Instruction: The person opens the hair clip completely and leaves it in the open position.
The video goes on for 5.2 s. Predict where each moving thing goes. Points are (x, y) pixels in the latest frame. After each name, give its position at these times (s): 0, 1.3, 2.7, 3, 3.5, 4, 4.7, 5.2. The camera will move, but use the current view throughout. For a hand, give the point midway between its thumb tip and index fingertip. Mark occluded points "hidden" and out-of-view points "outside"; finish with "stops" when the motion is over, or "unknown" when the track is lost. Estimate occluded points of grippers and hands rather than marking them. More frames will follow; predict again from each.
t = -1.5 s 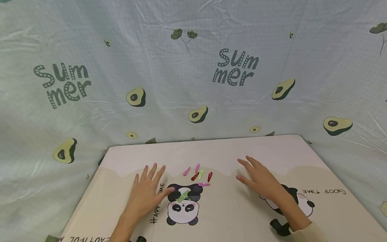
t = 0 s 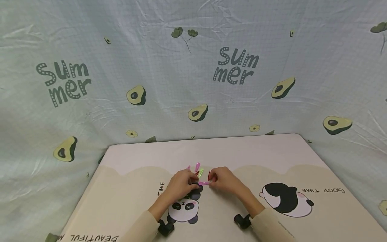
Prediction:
pink snap hair clip: (204, 183) (205, 182) (205, 164) (207, 166) (208, 168) (206, 168) stops
left hand: (196, 184) (198, 181) (199, 165) (200, 166) (201, 169) (199, 169) stops
right hand: (206, 184) (208, 181) (209, 166) (210, 168) (211, 169) stops

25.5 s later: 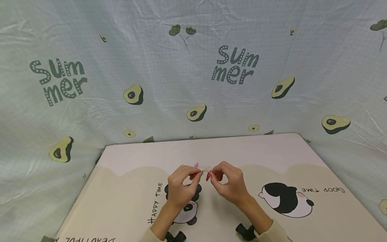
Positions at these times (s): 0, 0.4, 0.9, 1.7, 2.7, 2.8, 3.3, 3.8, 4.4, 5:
pink snap hair clip: (206, 171) (206, 169) (208, 167) (226, 159) (234, 164) stops
left hand: (199, 172) (199, 172) (200, 169) (217, 161) (226, 165) (227, 165) (227, 166) (227, 165) (227, 165) (220, 157)
right hand: (209, 174) (210, 173) (211, 170) (229, 163) (237, 166) (238, 166) (238, 167) (238, 167) (238, 168) (235, 163)

